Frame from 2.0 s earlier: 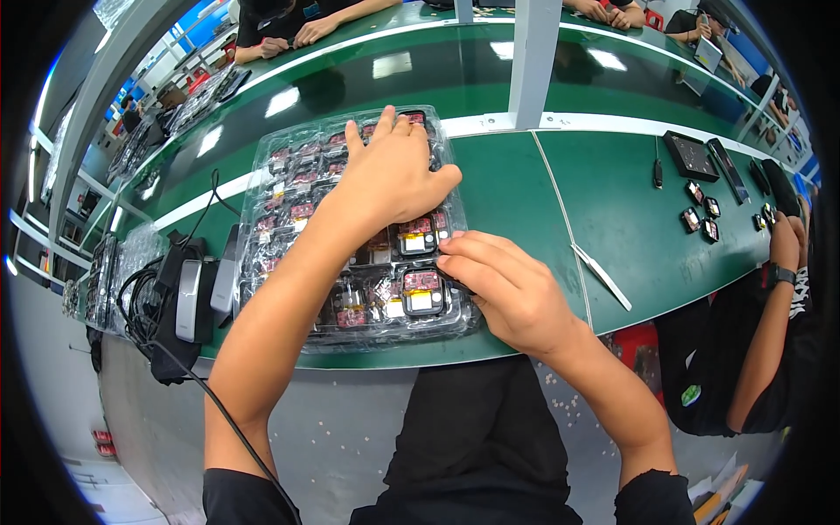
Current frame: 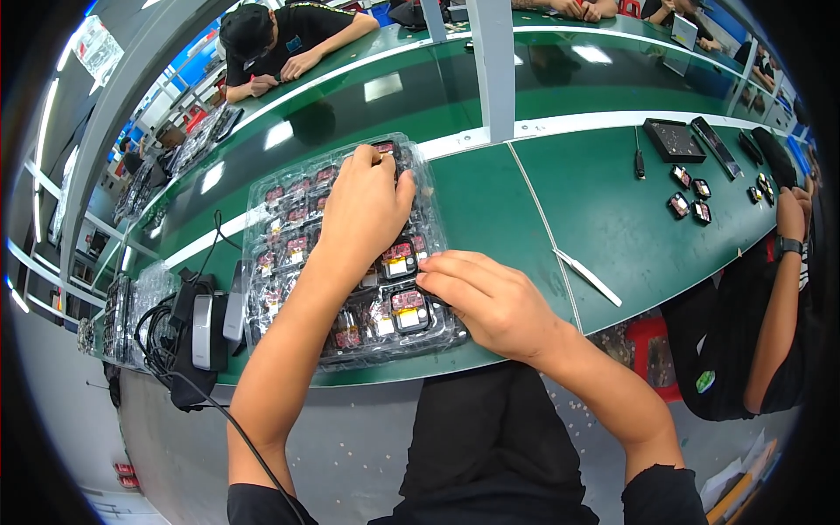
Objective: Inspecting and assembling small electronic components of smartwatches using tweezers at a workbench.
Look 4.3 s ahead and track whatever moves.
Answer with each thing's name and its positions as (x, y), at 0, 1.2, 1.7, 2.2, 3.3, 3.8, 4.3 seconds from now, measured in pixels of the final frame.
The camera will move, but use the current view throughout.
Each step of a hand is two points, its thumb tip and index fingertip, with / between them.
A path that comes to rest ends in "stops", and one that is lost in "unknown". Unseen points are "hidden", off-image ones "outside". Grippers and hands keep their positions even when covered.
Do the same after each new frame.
black smartwatch case with red board: hidden hidden hidden (459, 270) (384, 334) (373, 322) (374, 322)
left hand: (406, 174)/(388, 167) (405, 174)/(388, 181) (402, 174)/(385, 157) (400, 166)/(377, 139) (385, 361)/(365, 346) (392, 358)/(366, 351) (370, 356)/(367, 354)
right hand: (451, 299)/(427, 278) (448, 296)/(427, 275) (446, 295)/(427, 275) (465, 284)/(441, 262) (408, 363)/(385, 340) (411, 359)/(378, 328) (408, 349)/(390, 337)

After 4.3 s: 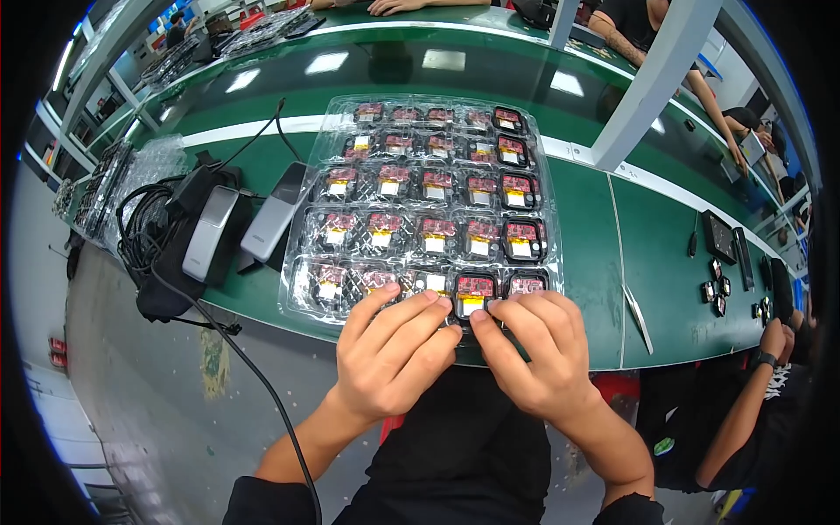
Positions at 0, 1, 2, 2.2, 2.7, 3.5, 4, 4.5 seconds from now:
metal tweezers: (638, 319) (638, 319) (638, 319) (638, 319) (638, 319) (636, 293) (640, 303) (610, 335)
black smartwatch case with red board: (709, 291) (709, 291) (709, 291) (709, 291) (709, 291) (709, 291) (709, 291) (548, 369)
black smartwatch case with red board: (715, 269) (715, 269) (715, 269) (715, 269) (686, 269) (605, 221) stops
left hand: (438, 330)/(449, 329) (423, 335)/(441, 313) (513, 464)/(526, 456) (515, 463)/(528, 455) unknown
right hand: (487, 334)/(481, 317) (519, 348)/(526, 314) (703, 273)/(728, 274) (713, 263)/(733, 259) (684, 286)/(691, 273) (609, 301)/(637, 286) (619, 313)/(636, 303) (553, 387)/(591, 360)

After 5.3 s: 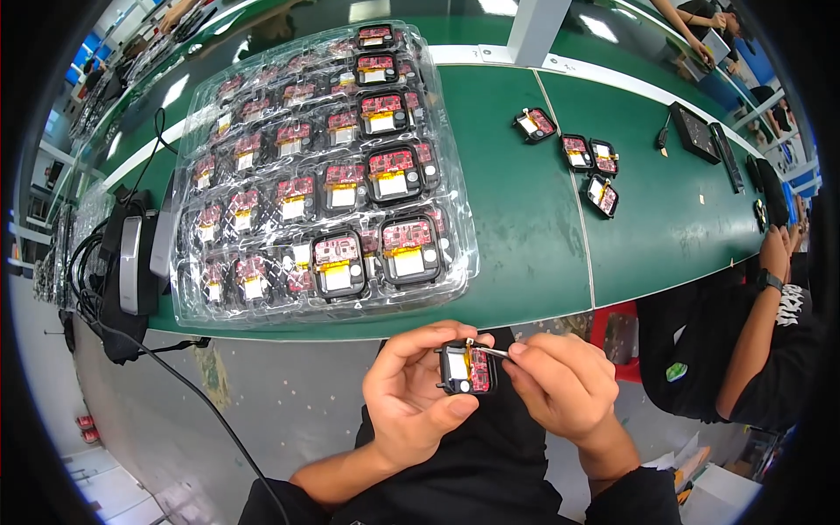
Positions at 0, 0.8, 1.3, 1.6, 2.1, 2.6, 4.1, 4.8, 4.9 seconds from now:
left hand: (471, 413)/(445, 324) (486, 409)/(452, 336) (485, 405)/(453, 333) (486, 400)/(453, 328) (490, 404)/(461, 334) (490, 401)/(459, 327) (474, 403)/(458, 330) stops

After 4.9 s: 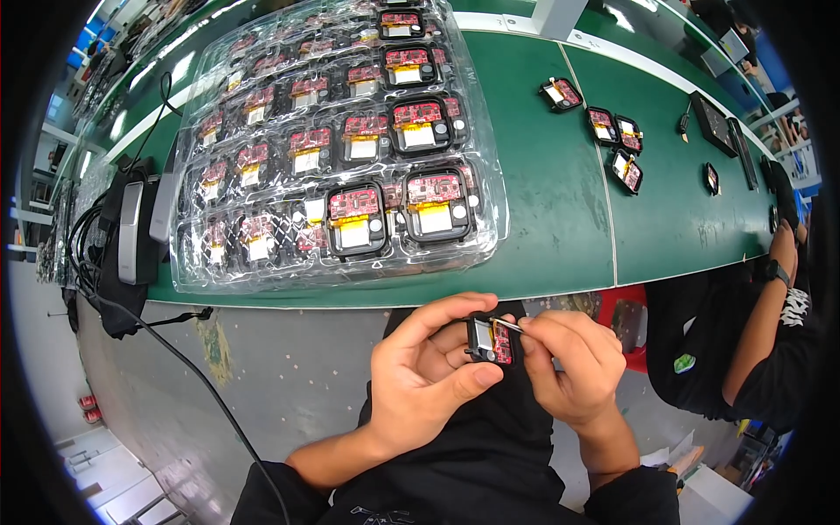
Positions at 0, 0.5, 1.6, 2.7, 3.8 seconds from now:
metal tweezers: (512, 327) (518, 326) (523, 327) (638, 207) (579, 329)
black smartwatch case with red board: (492, 340) (498, 336) (508, 342) (576, 271) (552, 224)
black smartwatch case with red board: (626, 171) (626, 171) (626, 171) (632, 176) (557, 328)
left hand: (497, 374)/(475, 298) (501, 373)/(482, 300) (508, 378)/(492, 302) (572, 315)/(581, 291) (539, 380)/(530, 282)
right hand: (521, 335)/(526, 318) (523, 338)/(527, 323) (543, 335)/(541, 321) (625, 200)/(643, 178) (560, 335)/(580, 308)

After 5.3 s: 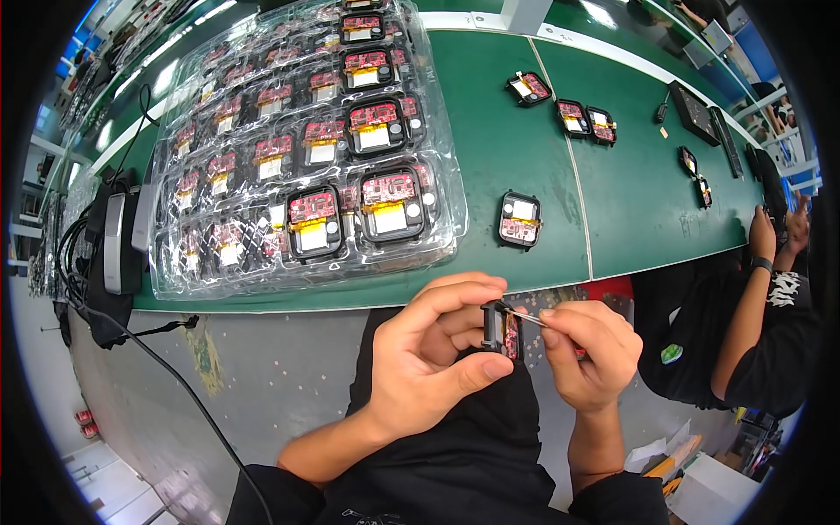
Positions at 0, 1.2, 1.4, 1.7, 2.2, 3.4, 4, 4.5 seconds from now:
metal tweezers: (532, 319) (535, 314) (532, 314) (533, 322) (529, 319) (531, 318) (597, 276) (565, 154)
black smartwatch case with red board: (504, 331) (507, 327) (508, 328) (504, 328) (502, 330) (513, 331) (523, 330) (550, 210)
left hand: (503, 371)/(495, 289) (507, 360)/(494, 281) (507, 359)/(495, 282) (505, 360)/(493, 285) (506, 364)/(494, 285) (511, 363)/(502, 286) (525, 377)/(510, 291) (532, 243)/(542, 228)
right hand: (537, 326)/(546, 314) (541, 321)/(550, 308) (540, 321)/(547, 311) (537, 327)/(543, 316) (535, 326)/(543, 314) (532, 326)/(540, 312) (597, 277)/(601, 265) (583, 142)/(553, 86)

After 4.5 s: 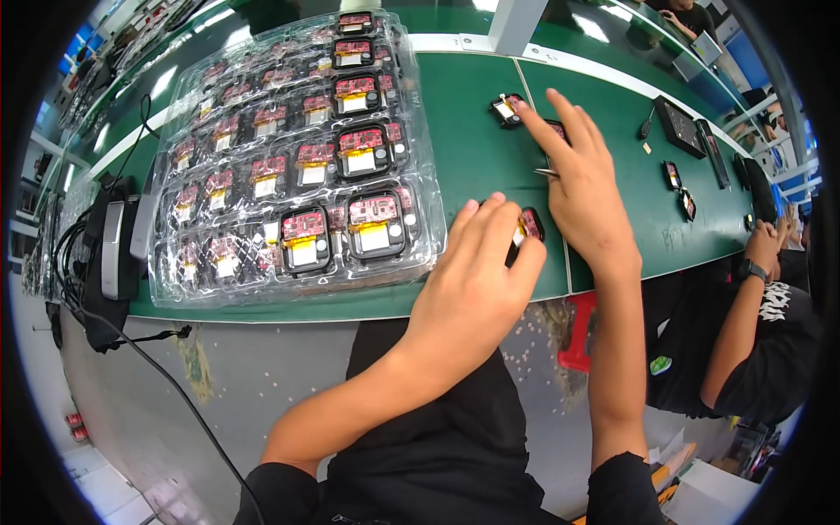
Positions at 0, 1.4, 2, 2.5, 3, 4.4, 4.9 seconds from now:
metal tweezers: (546, 172) hidden hidden hidden (540, 318) (518, 307) (505, 303)
black smartwatch case with red board: (528, 227) (502, 181) stops
black smartwatch case with red board: (509, 109) (568, 249) (556, 255) (534, 325) (493, 317) (496, 319) (487, 313)
black smartwatch case with red board: (556, 130) (592, 194) stops
left hand: (513, 258)/(522, 244) (518, 301)/(544, 279) (522, 303)/(539, 267) (536, 331)/(540, 293) (510, 361)/(482, 266) (501, 357)/(492, 273) (493, 351)/(485, 274)
right hand: (565, 160)/(535, 107) (551, 279)/(578, 259) (542, 276)/(566, 254) (554, 322)/(546, 296) (516, 324)/(538, 291) (520, 313)/(530, 299) (512, 315)/(517, 299)

